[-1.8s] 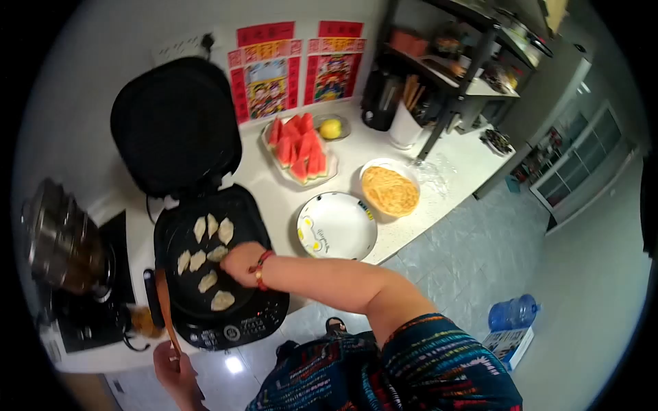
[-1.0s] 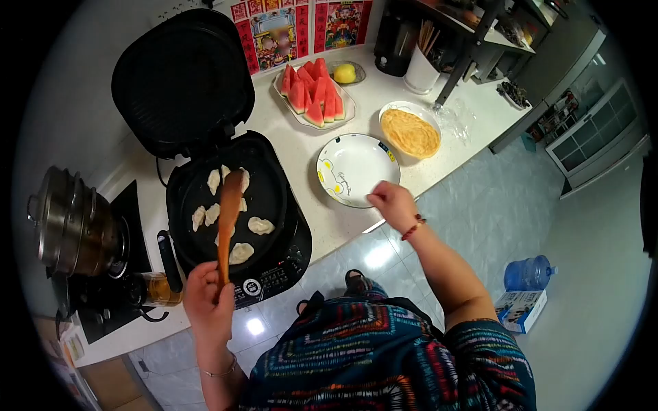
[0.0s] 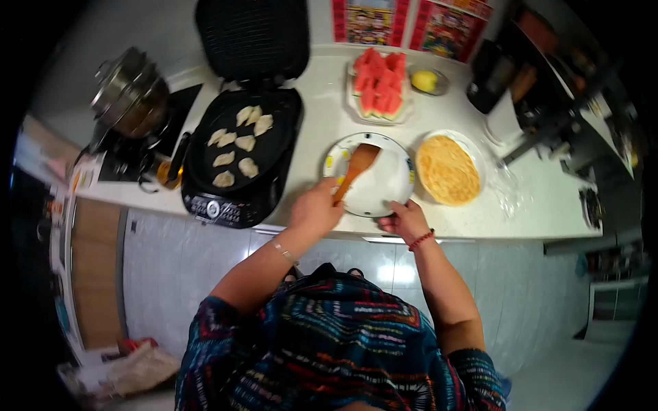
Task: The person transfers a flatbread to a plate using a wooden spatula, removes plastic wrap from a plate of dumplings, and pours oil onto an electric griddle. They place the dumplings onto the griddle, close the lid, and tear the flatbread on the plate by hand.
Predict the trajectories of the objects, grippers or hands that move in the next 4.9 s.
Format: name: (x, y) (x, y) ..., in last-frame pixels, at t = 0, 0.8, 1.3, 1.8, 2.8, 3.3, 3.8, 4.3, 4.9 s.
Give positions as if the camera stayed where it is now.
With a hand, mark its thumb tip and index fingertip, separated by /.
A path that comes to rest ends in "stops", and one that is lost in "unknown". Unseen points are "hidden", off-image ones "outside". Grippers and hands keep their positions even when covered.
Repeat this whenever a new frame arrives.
wooden spatula: (352, 174) (364, 175) (361, 188) stops
gray electric griddle lid: (254, 33) (254, 33) (254, 33) (254, 33) (224, 56) (227, 133) (233, 137) (237, 132) (237, 132)
left hand: (339, 203)/(333, 187) (350, 208)/(342, 190) (263, 253)/(259, 242) (255, 257)/(250, 252) (262, 268)/(258, 264) (235, 290)/(231, 285) (226, 285)/(222, 279) (205, 229)/(196, 227) (205, 223)/(199, 224)
right hand: (390, 202)/(389, 200) (407, 206)/(407, 214) (372, 93)/(373, 109) outside (253, 20)/(254, 22) (240, 136)/(242, 133) (252, 171)/(253, 151) (349, 225)/(352, 213) (395, 221)/(395, 214)

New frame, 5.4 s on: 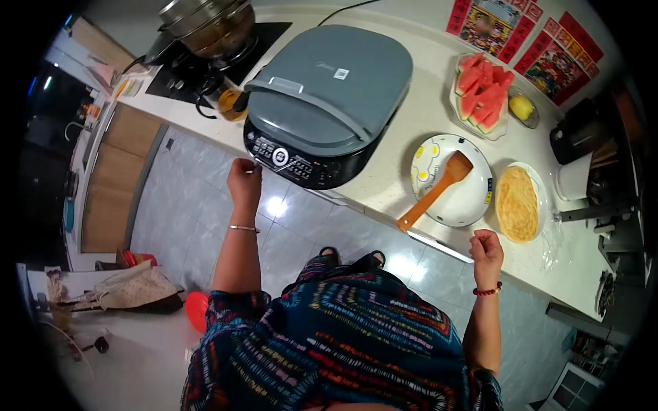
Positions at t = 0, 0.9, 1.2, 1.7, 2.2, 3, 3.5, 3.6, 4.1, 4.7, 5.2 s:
round golden flatbread: (517, 204) (517, 204) (517, 204) (522, 204) (518, 205) (537, 202) (541, 198) (541, 198) (544, 194) (538, 196) (536, 199)
left hand: (256, 165)/(251, 167) (387, 207)/(392, 182) (501, 236)/(524, 190) (507, 232)/(528, 190) (509, 190)/(502, 167) (532, 181)/(530, 172) (544, 174)/(540, 171) (546, 174)/(542, 172) (554, 175)/(549, 177) (541, 159)/(539, 163) (543, 172)/(538, 169)
right hand: (474, 240)/(475, 235) (493, 252)/(527, 227) (512, 235)/(538, 191) (518, 227)/(534, 185) (529, 233)/(542, 222) (564, 205)/(558, 199) (566, 194)/(563, 192) (566, 187)/(561, 188) (565, 181)/(562, 183) (567, 180)/(561, 182) (551, 178)/(551, 171)

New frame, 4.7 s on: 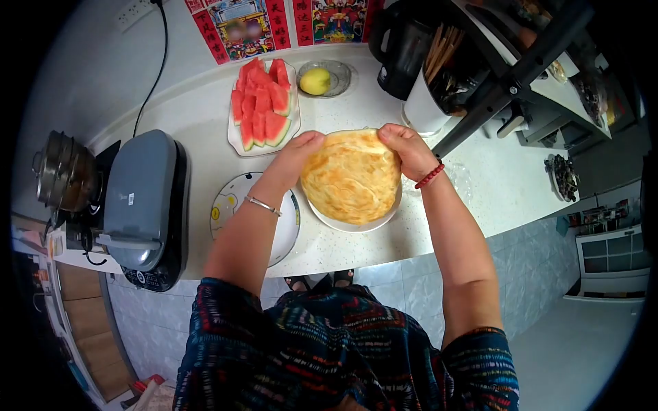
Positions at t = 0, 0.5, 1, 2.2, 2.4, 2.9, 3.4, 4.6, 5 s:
round golden flatbread: (351, 176) (350, 182) (348, 179) (372, 181) (362, 182) (364, 187) (367, 187) (367, 189) (362, 195)
left hand: (324, 137)/(331, 139) (334, 149)/(329, 150) (322, 140)/(320, 151) (370, 195)/(374, 167) (373, 193)/(375, 169) (367, 195)/(374, 167) (356, 203)/(360, 177) (348, 204)/(351, 188) (355, 219)/(357, 208)
right hand: (379, 131)/(374, 139) (353, 146)/(352, 136) (372, 138)/(380, 123) (393, 169)/(399, 159) (385, 169)/(388, 163) (392, 165)/(393, 160) (396, 200)/(412, 200) (393, 182)/(404, 162) (364, 166)/(359, 148)

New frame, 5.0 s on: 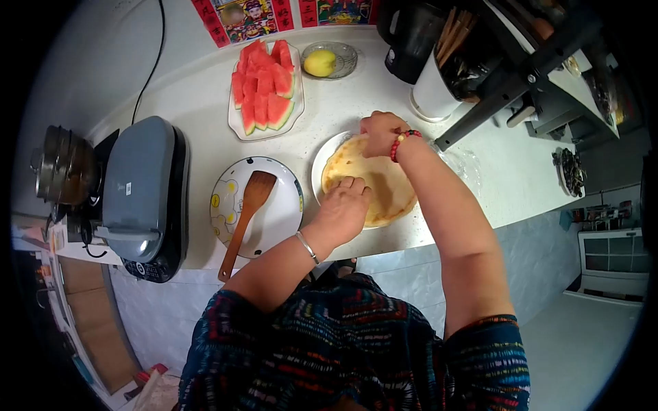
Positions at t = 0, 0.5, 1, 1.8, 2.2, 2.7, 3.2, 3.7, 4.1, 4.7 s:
round golden flatbread: (369, 181) (370, 182) (374, 177) (358, 179) (371, 178) (391, 158) (348, 184) (344, 188) stops
glass oil jug with black lid: hidden hidden hidden hidden hidden hidden hidden (86, 258) (90, 250) (95, 241)
left hand: (362, 207)/(364, 195) (361, 203)/(365, 195) (347, 177)/(346, 163) (353, 193)/(349, 181) (323, 182)/(311, 177) (320, 192)/(309, 192) (323, 211)/(317, 212) (228, 257)/(219, 260) (102, 288)/(102, 296) (89, 247)/(95, 250)
right hand: (372, 151)/(366, 132) (365, 165)/(359, 156) (414, 149)/(417, 138) (367, 176)/(379, 165) (417, 171)/(429, 163) (410, 149)/(419, 142) (347, 227)/(347, 218) (347, 229)/(352, 225) (327, 220)/(319, 199) (251, 293)/(242, 273)

